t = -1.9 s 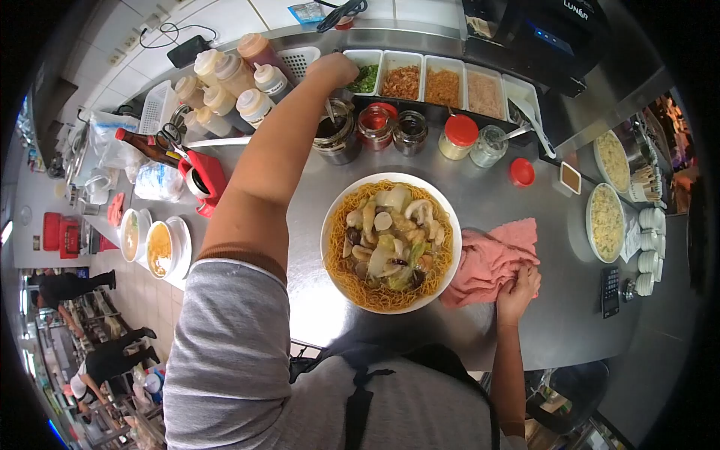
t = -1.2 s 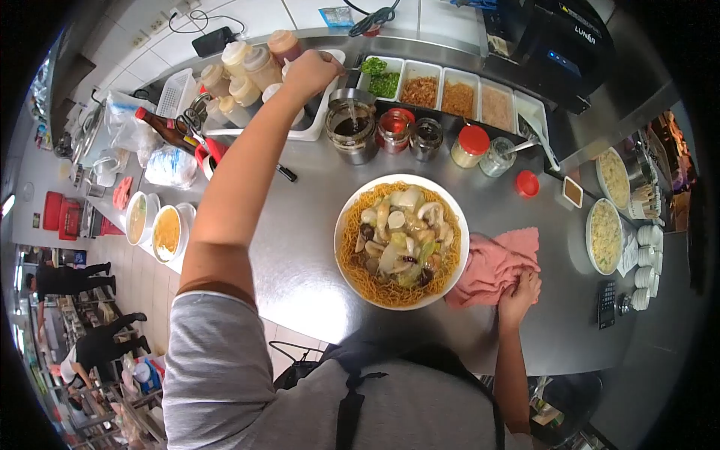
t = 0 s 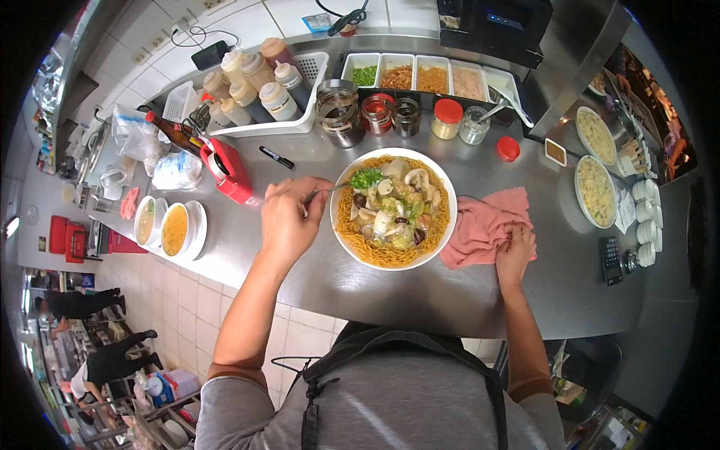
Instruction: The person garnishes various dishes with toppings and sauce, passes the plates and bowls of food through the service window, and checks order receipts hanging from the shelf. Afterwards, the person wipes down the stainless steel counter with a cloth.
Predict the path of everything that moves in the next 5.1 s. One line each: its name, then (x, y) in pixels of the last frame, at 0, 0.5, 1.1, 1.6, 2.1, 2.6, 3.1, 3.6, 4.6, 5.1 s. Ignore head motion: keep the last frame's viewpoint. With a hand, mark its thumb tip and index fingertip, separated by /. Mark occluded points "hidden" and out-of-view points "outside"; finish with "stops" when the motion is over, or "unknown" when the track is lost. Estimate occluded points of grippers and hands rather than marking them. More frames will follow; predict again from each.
metal spoon: (349, 183) (345, 110) hidden hidden hidden hidden hidden hidden hidden hidden
squeeze bottle of dark sauce: (294, 85) (294, 85) (297, 79) (300, 74) (242, 84) (317, 238) (314, 248) (254, 52) (293, 85) (293, 85)
left hand: (323, 195)/(329, 188) (320, 120)/(321, 119) (298, 54)/(293, 46) (310, 73)/(284, 60) (250, 69)/(249, 53) (330, 253)/(328, 219) (338, 260)/(326, 228) (263, 41)/(232, 28) (244, 116)/(224, 109) (251, 118)/(230, 87)

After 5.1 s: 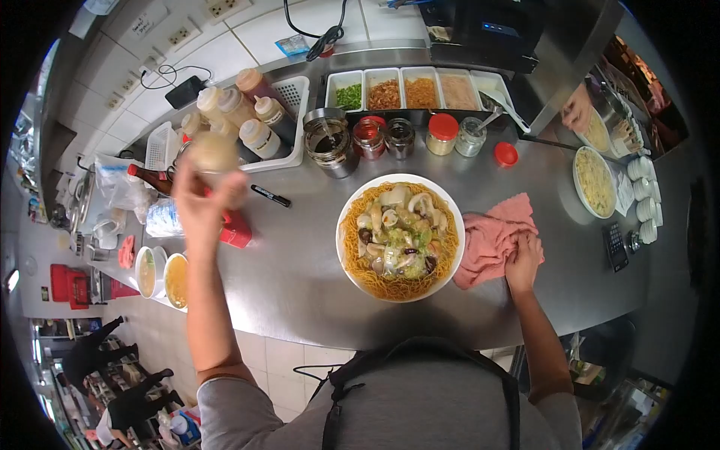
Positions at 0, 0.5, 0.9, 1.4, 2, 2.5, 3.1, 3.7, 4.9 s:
white plate of crispy noodles: (401, 237) (401, 237) (401, 237) (401, 237) (401, 238) (402, 237) (467, 254) (563, 242) (560, 234)
pink cloth: (494, 240) (494, 240) (494, 240) (494, 240) (430, 311) (432, 308) (425, 325) (431, 294) (386, 291)
squeeze bottle of pale golden sauce: (215, 161) (338, 225) (309, 258) (290, 268) (300, 271) (204, 158) (220, 154) stops
left hand: (240, 177)/(211, 143) (380, 232)/(383, 218) (354, 261)/(358, 247) (327, 271)/(332, 255) (316, 278)/(311, 244) (217, 157)/(187, 145) (293, 229)/(291, 212) (416, 296)/(412, 276) (366, 326)/(360, 313)
right hand: (518, 251)/(516, 239) (517, 253)/(516, 241) (517, 253)/(517, 242) (514, 255)/(513, 244) (430, 317)/(419, 310) (428, 290)/(436, 268) (483, 322)/(493, 296) (558, 295)/(568, 279) unknown

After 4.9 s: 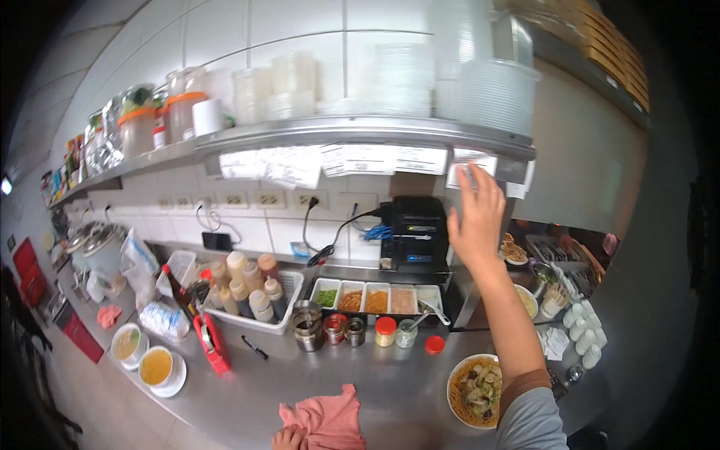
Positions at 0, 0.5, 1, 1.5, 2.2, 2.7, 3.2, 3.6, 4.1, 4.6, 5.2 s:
metal spoon: hidden hidden hidden hidden hidden hidden hidden hidden hidden (318, 293) (335, 301)
white bowl of soup with greens on a saucer: (128, 344) (128, 344) (128, 344) (124, 342) (142, 343) (317, 397) (399, 383) (386, 374) stops
left hand: (307, 442)/(305, 431) (296, 443)/(296, 437) (107, 356)/(107, 356) (97, 333)/(107, 337) (106, 327)/(124, 328) (267, 375)/(289, 372) (372, 362)/(377, 358) (339, 304)/(342, 303) (325, 287)/(324, 287) (312, 286)/(310, 287) (318, 300)/(322, 299)
right hand: (462, 210)/(464, 171) (316, 315)/(304, 290) (133, 325)/(139, 325) (128, 321)/(135, 327) (149, 326)/(165, 327) (349, 395)/(359, 389) (435, 383)/(434, 379) (429, 380)/(424, 375) (417, 397)/(417, 392) stops

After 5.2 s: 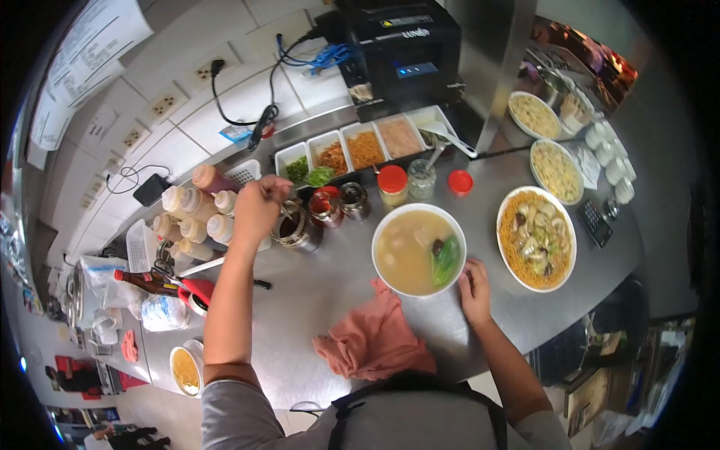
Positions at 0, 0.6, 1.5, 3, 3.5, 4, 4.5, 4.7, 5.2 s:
metal spoon: (307, 181) (323, 178) (321, 143) (355, 211) (323, 149) (322, 163) stops
left hand: (283, 193)/(289, 188) (299, 191)/(305, 189) (308, 152)/(308, 149) (334, 220)/(344, 209) (306, 161)/(307, 155) (366, 239)/(368, 223) (374, 308)/(363, 282) (457, 341)/(443, 306) (515, 220)/(493, 223)
right hand: (462, 274)/(462, 266) (462, 274)/(462, 266) (461, 276)/(461, 267) (460, 276)/(461, 268) (461, 275)/(462, 267) (463, 275)/(464, 266) (468, 279)/(472, 264) (517, 300)/(526, 282) (587, 222)/(568, 220)

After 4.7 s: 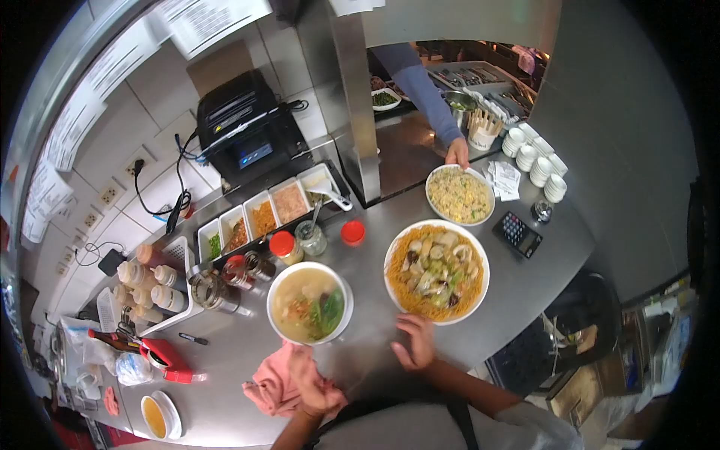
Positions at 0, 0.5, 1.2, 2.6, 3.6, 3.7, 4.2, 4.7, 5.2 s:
white plate of crispy noodles: (436, 272) (439, 268) (433, 164) (422, 139) stops
white bowl of soup with greens on a saucer: (307, 303) (307, 303) (307, 303) (306, 303) (331, 300) (346, 295) (435, 235) (457, 187) (458, 185)
left hand: (332, 381)/(313, 351) (373, 266)/(374, 268) (392, 145)/(408, 153) (244, 297)/(267, 287) (281, 310)/(292, 304) (299, 307)/(307, 298) (397, 233)/(396, 235) (430, 173)/(426, 183) (337, 323)/(317, 310)
right hand: (399, 340)/(402, 321) (494, 240)/(473, 244) (472, 135)/(456, 147) (297, 256)/(293, 267) (351, 253)/(338, 257) (370, 248)/(355, 252) (464, 190)/(445, 198) (484, 153)/(467, 162) (429, 263)/(426, 265)

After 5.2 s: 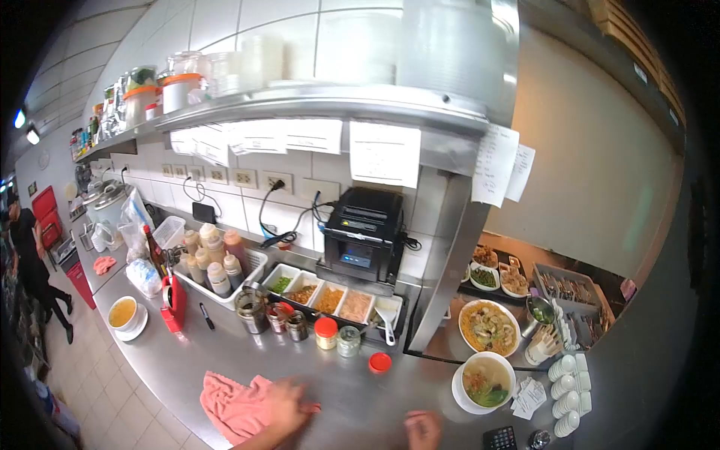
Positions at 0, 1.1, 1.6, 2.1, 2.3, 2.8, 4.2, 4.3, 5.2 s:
pink cloth: (241, 406) (259, 416) stops
white paper order receipt: (262, 136) (313, 153) (295, 302) (438, 446) (501, 425) (528, 387) hidden hidden hidden
left hand: (311, 404)/(307, 385) (193, 404)/(196, 404) (207, 410)/(207, 410) (219, 412)/(217, 409) (228, 413)/(225, 407) (231, 412)/(227, 407) (208, 404)/(210, 403) stops
right hand: (411, 422)/(408, 422) (268, 162)/(272, 166) (287, 321)/(306, 290) outside/(446, 440) (496, 434)/(506, 420) (529, 393)/(540, 379) (379, 237)/(378, 178) (376, 204)/(373, 142) (399, 209)/(398, 151)

